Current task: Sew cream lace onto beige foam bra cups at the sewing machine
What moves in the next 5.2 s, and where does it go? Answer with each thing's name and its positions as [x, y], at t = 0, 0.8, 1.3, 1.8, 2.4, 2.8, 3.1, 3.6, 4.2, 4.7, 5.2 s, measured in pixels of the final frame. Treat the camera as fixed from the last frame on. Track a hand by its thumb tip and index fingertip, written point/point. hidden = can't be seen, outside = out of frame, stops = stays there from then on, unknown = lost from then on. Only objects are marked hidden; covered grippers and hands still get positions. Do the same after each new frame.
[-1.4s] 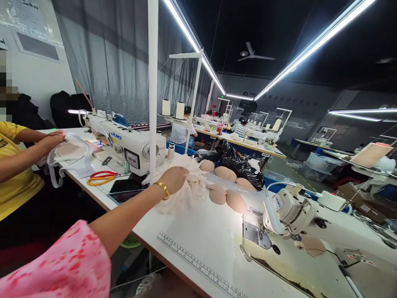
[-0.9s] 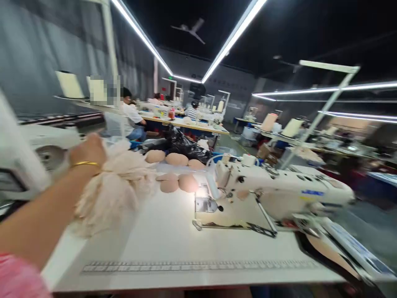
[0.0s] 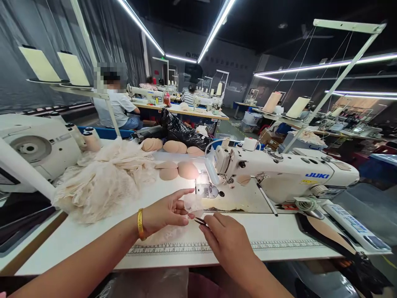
cream lace piece: [191, 205] [202, 214] [197, 219] [194, 221] [186, 222] [188, 218] [191, 217] [192, 236] [194, 189] [201, 196] [203, 191]
cream lace piece: [163, 235] hidden hidden hidden [153, 202] stops
beige foam bra cup: hidden hidden hidden hidden hidden [188, 171] [186, 163] [190, 216] [191, 183] [202, 198] [207, 194]
black thread snips: [202, 222] [278, 220] stops
left hand: [191, 224]/[193, 191] [176, 208]/[184, 199] [189, 209]/[197, 201] [195, 206]/[187, 206] [184, 183]/[183, 183] [194, 172]/[194, 170] [182, 160]/[181, 159] [185, 208]/[181, 207] [178, 182]/[177, 185] [194, 200]/[198, 203] [199, 195]/[202, 200]
right hand: [205, 223]/[205, 228] [232, 206]/[227, 201] [203, 201]/[200, 200] [207, 223]/[201, 200] [200, 193]/[201, 202] [205, 190]/[201, 201] [205, 192]/[203, 199] [203, 198]/[203, 202] [213, 195]/[204, 194] [212, 199]/[205, 205] [219, 198]/[211, 198]

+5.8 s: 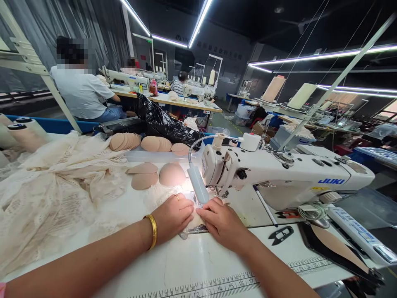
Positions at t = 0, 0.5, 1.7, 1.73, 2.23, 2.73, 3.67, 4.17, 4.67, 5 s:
cream lace piece: [186, 207] [189, 214] [192, 205] [192, 206] [174, 236] outside [173, 281] [177, 280] [188, 269] [193, 263]
beige foam bra cup: [194, 214] [195, 211] hidden hidden [175, 239] outside [174, 286] [179, 282] [189, 251] [193, 237]
left hand: [192, 212]/[190, 218] [192, 206]/[192, 208] [185, 202]/[193, 202] [184, 202]/[192, 202] outside/[188, 288] outside/[179, 271] [154, 272]/[168, 245] [165, 267]/[179, 251] unknown
right hand: [207, 215]/[197, 215] [207, 212]/[199, 212] [209, 213]/[200, 212] [209, 213]/[200, 212] [180, 249]/[183, 223] [193, 267]/[190, 230] [188, 273]/[201, 229] [186, 283]/[206, 226] unknown

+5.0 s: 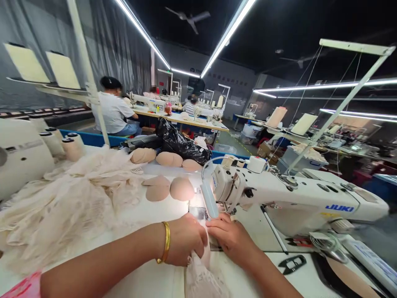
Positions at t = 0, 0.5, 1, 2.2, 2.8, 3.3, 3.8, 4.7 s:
cream lace piece: [203, 277] [213, 265] [214, 264] [208, 239] [207, 235] [204, 247] [198, 211] [200, 211]
beige foam bra cup: [203, 251] [210, 239] [209, 238] [204, 220] [202, 217] [203, 232] [201, 228] [208, 230]
left hand: [186, 256]/[191, 262] [187, 249]/[198, 256] [188, 249]/[198, 257] [187, 230]/[195, 233] [187, 227]/[195, 230] [191, 243]/[198, 234] [199, 261]/[189, 233] [189, 231]/[200, 236]
right hand: [215, 228]/[206, 236] [221, 227]/[211, 230] [221, 228]/[211, 230] [226, 227]/[216, 227] [228, 217]/[220, 216] [210, 246]/[204, 232] unknown

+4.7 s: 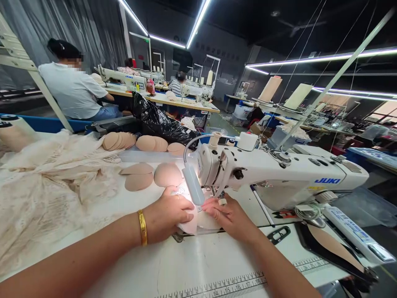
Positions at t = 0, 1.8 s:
right hand: [208, 209]/[203, 215] [212, 204]/[206, 205]

